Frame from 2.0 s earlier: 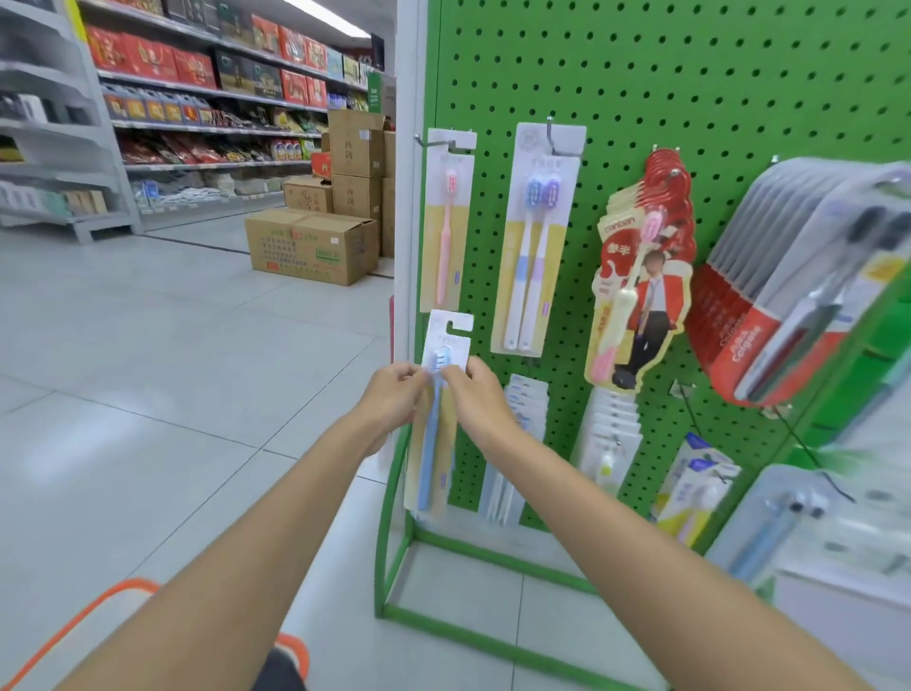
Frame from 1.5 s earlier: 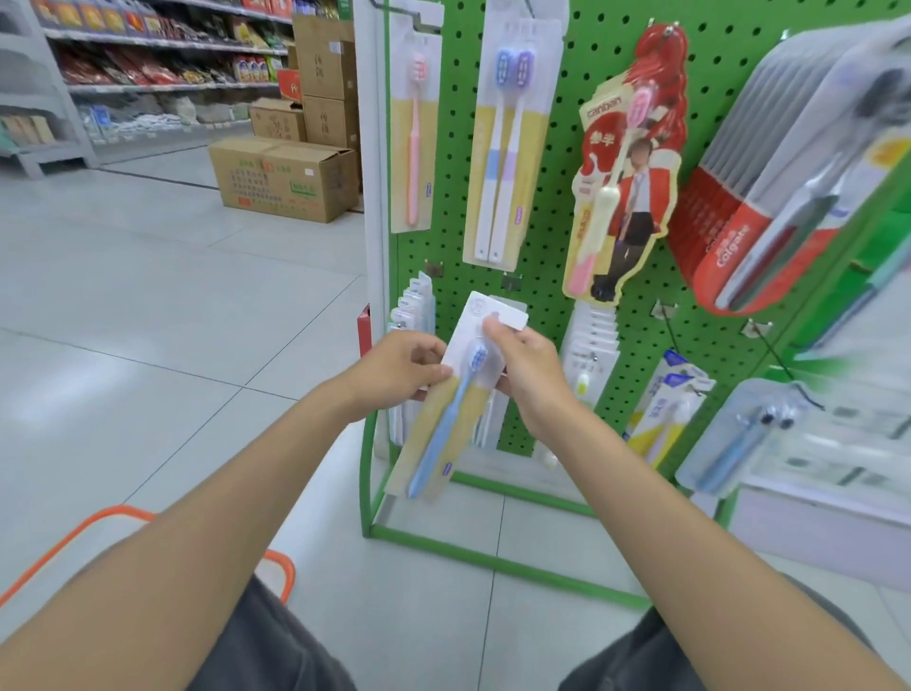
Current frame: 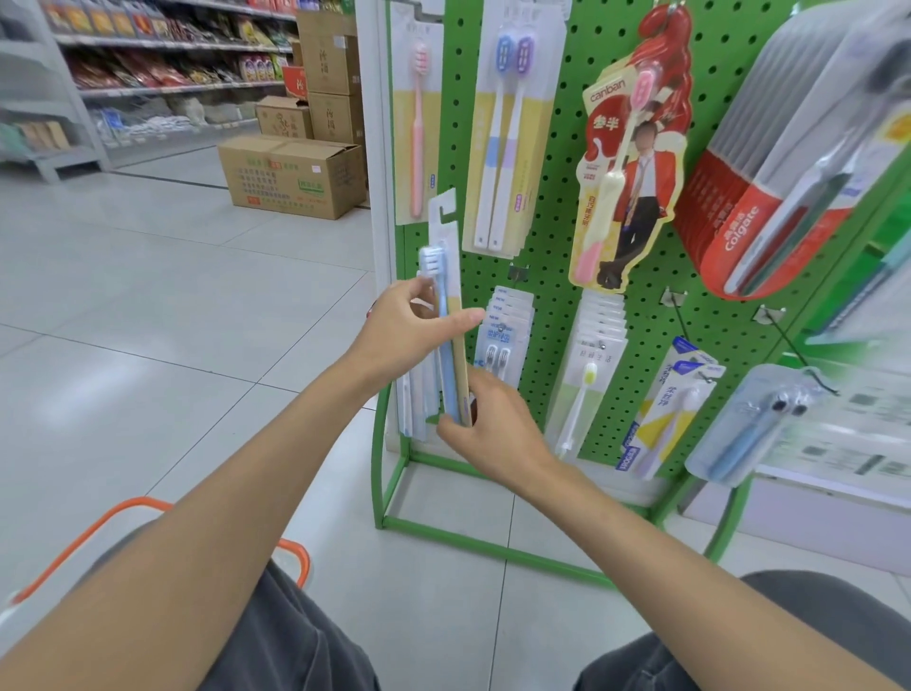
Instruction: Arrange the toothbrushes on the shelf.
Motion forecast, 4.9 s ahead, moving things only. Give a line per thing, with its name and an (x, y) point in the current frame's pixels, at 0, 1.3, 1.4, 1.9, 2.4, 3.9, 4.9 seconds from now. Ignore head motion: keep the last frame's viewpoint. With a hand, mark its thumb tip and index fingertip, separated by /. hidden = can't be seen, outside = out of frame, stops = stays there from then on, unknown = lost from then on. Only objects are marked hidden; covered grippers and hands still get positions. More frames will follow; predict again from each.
blue toothbrush pack: (447, 321) (447, 385) (461, 382) (442, 366) (392, 272) (410, 149) (405, 144)
pink toothbrush pack: (417, 117) (417, 117) (417, 117) (417, 117) (417, 117) hidden (387, 29)
left hand: (482, 304)/(461, 301) (450, 352)/(484, 347) (455, 340)/(491, 341) (479, 337)/(461, 323) (365, 168)/(377, 167) (386, 16)/(400, 3) (370, 4)/outside
right hand: (442, 414)/(438, 396) (526, 298)/(510, 333) (531, 292)/(511, 318) (505, 280)/(479, 300) (437, 164)/(430, 164) (393, 49)/outside (393, 22)/(388, 3)

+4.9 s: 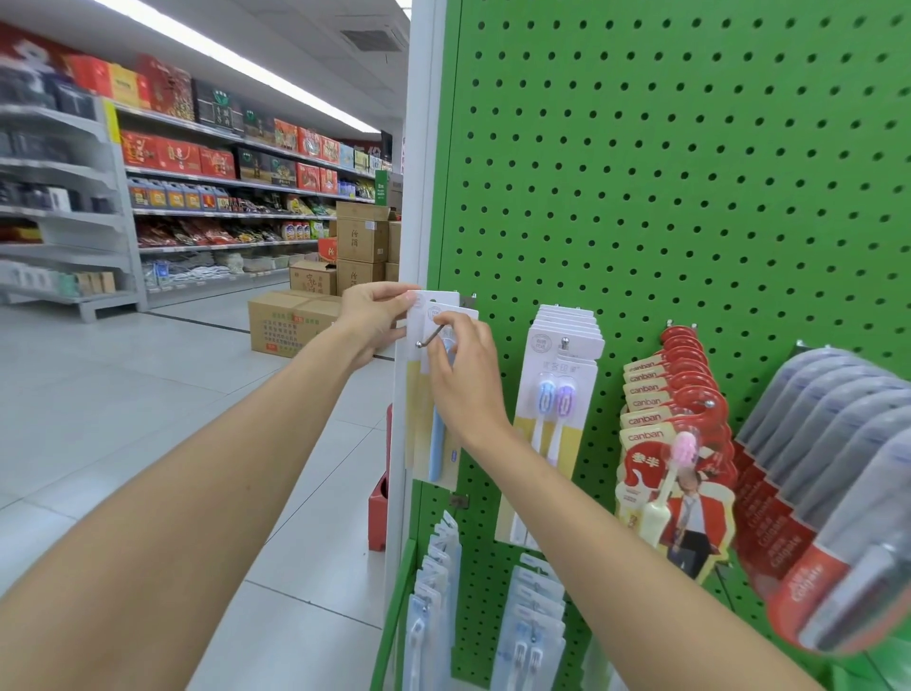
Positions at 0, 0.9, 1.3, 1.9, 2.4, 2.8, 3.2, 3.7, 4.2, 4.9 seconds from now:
pink toothbrush pack: (424, 306) (406, 641) outside outside outside outside outside outside outside outside
left hand: (413, 300)/(420, 295) (397, 524)/(402, 517) (478, 618)/(486, 602) (472, 642)/(471, 638) (412, 594)/(410, 592) (486, 623)/(449, 573) (457, 620)/(480, 601) (502, 661)/(533, 653) (494, 633)/(530, 639) (454, 575)/(475, 565)
right hand: (435, 336)/(432, 315) (419, 556)/(431, 526) (509, 624)/(508, 630) outside outside outside outside (552, 662)/(545, 690) outside/(532, 610) (499, 615)/(483, 597)

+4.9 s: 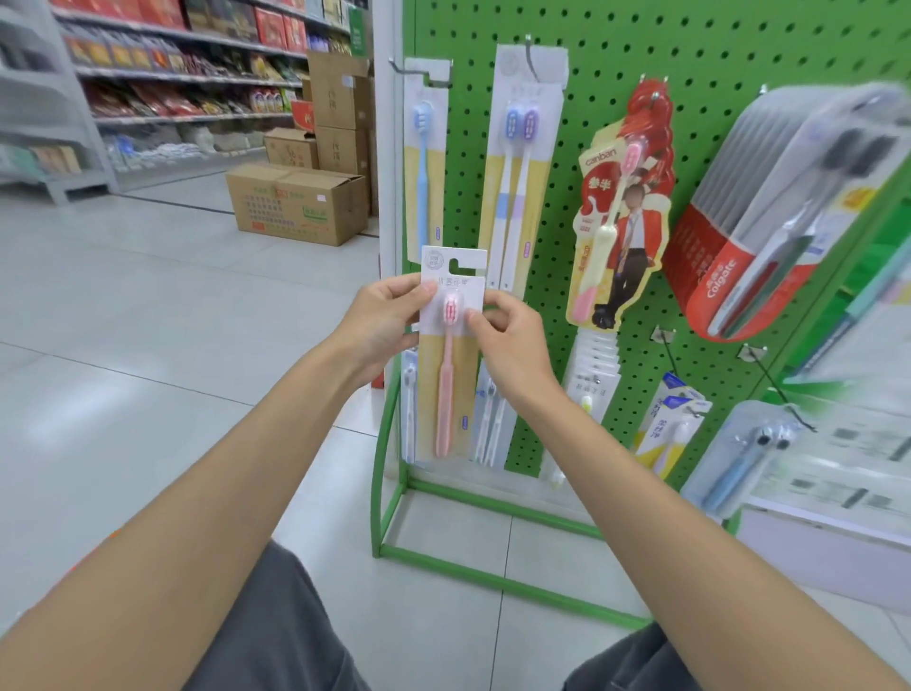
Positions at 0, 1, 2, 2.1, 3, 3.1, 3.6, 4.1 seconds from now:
pink toothbrush pack: (448, 356) (377, 111) (428, 41) (428, 41) hidden hidden hidden hidden
twin toothbrush pack: (515, 178) (515, 178) (515, 178) (515, 178) (508, 201) (511, 202) (490, 205) (473, 332)
left hand: (433, 286)/(451, 284) (364, 82)/(378, 74) (390, 126)/(396, 122) (378, 135)/(379, 134) (485, 92)/(490, 102) (481, 92)/(488, 104) (452, 92)/(463, 108) (461, 237)/(466, 253)
right hand: (469, 313)/(457, 301) (411, 121)/(413, 65) (411, 131)/(414, 70) (418, 138)/(417, 90) (535, 123)/(566, 77) (536, 120)/(567, 65) (525, 122)/(545, 65) (496, 235)/(502, 246)

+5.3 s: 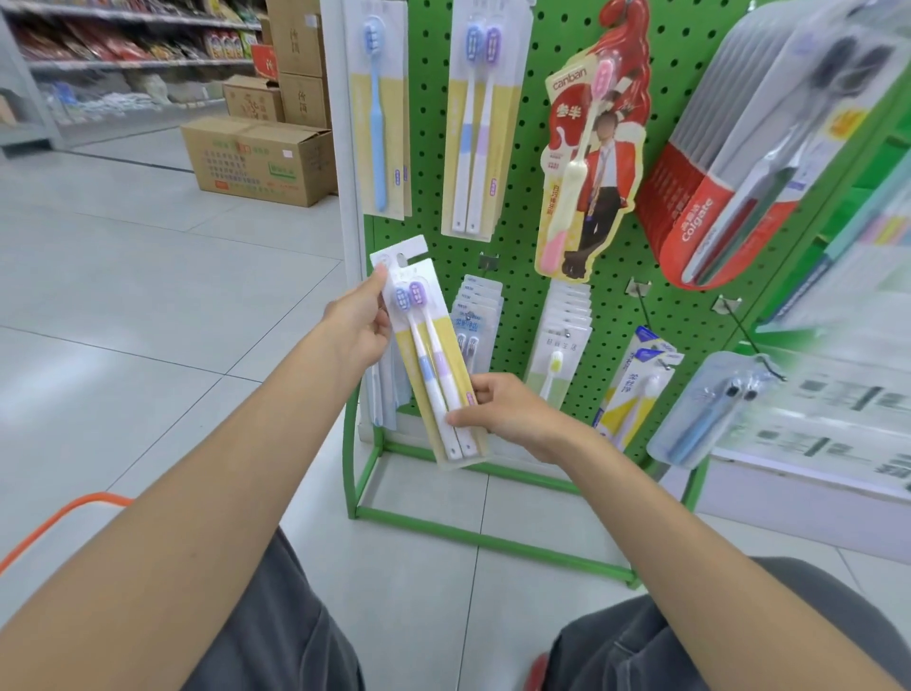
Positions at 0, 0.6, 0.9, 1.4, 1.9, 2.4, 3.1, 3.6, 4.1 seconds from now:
twin toothbrush pack: (431, 356) (421, 314) (430, 337) (452, 386) (463, 371) (473, 355) (424, 94) (464, 87) (471, 100)
left hand: (387, 265)/(389, 279) (403, 261)/(394, 246) (404, 261)/(421, 249) (459, 288)/(487, 295) (451, 276)/(482, 289) (464, 267)/(469, 261) outside outside outside
right hand: (446, 422)/(438, 400) (427, 407)/(453, 319) (429, 434)/(445, 336) (479, 338)/(499, 286) (466, 321)/(478, 278) (480, 300)/(456, 304) (521, 10)/outside outside outside

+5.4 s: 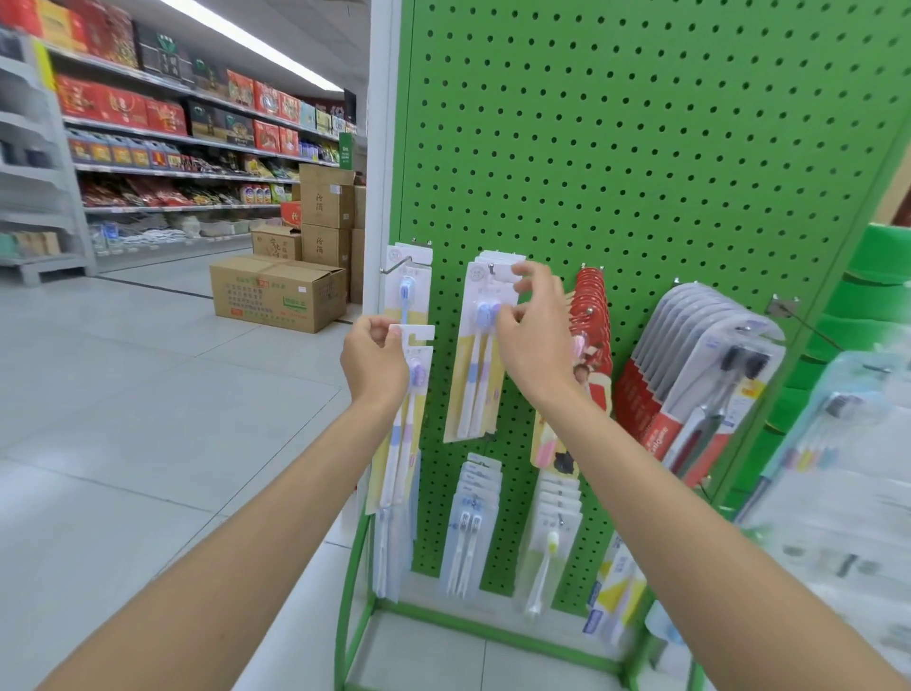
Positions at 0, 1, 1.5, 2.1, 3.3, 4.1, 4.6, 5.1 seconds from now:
twin toothbrush pack: (478, 353) (479, 325) (479, 325) (479, 325) (479, 325) (479, 325) (479, 325) (481, 356)
twin toothbrush pack: (400, 423) (468, 581) (449, 535) (435, 516) (448, 585) (483, 574) (444, 469) (420, 357)
left hand: (387, 324)/(393, 322) (476, 519)/(480, 520) (426, 469)/(430, 467) (439, 455)/(438, 469) (470, 501)/(496, 507) (494, 528)/(487, 481) (427, 394)/(440, 399) (404, 275)/(412, 280)
right hand: (509, 306)/(511, 266) (503, 488)/(501, 486) (453, 541)/(440, 555) (425, 635)/(423, 555) (513, 504)/(508, 517) (495, 500)/(479, 493) (500, 402)/(500, 379) (517, 276)/(501, 266)

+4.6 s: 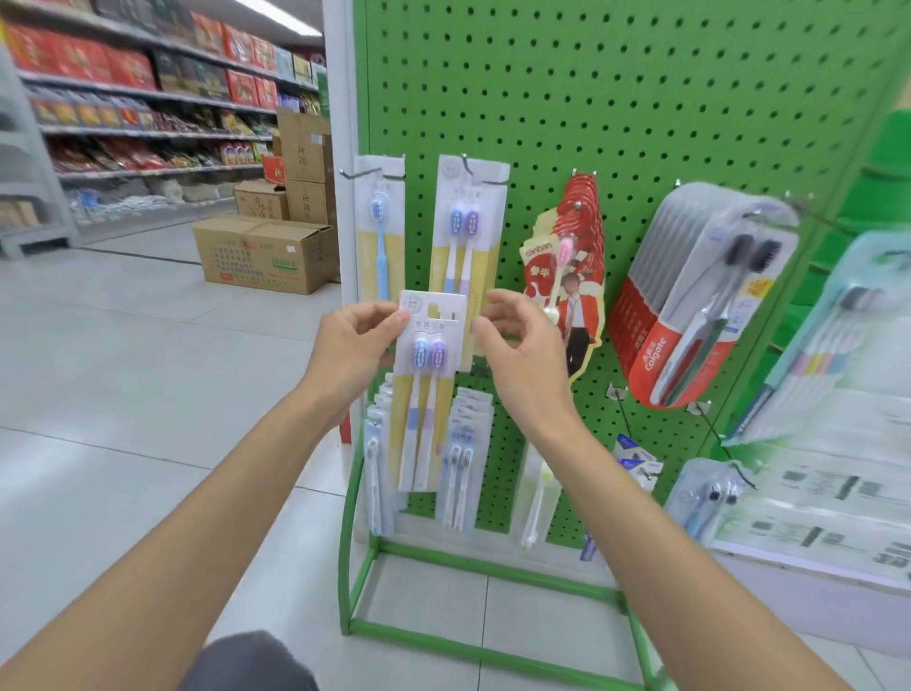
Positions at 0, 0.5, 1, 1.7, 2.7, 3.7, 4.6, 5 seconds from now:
twin toothbrush pack: (464, 249) (467, 288) (464, 307) (462, 296) (466, 298) (465, 255) stops
twin toothbrush pack: (424, 393) (394, 277) (419, 272) hidden hidden hidden hidden hidden
twin toothbrush pack: hidden hidden hidden hidden (425, 275) (436, 399) (469, 480) (437, 448)
left hand: (403, 315)/(416, 319) (370, 185)/(380, 191) (413, 190)/(423, 193) (425, 169)/(443, 174) (417, 187)/(420, 193) (424, 295)/(425, 302) (469, 414)/(478, 414) (406, 376)/(412, 373)
right hand: (481, 316)/(481, 293) (496, 179)/(479, 171) (489, 171)/(477, 171) (482, 167)/(474, 162) (487, 167)/(484, 178) (462, 319)/(469, 275) (501, 395)/(490, 401) (445, 457)/(428, 473)

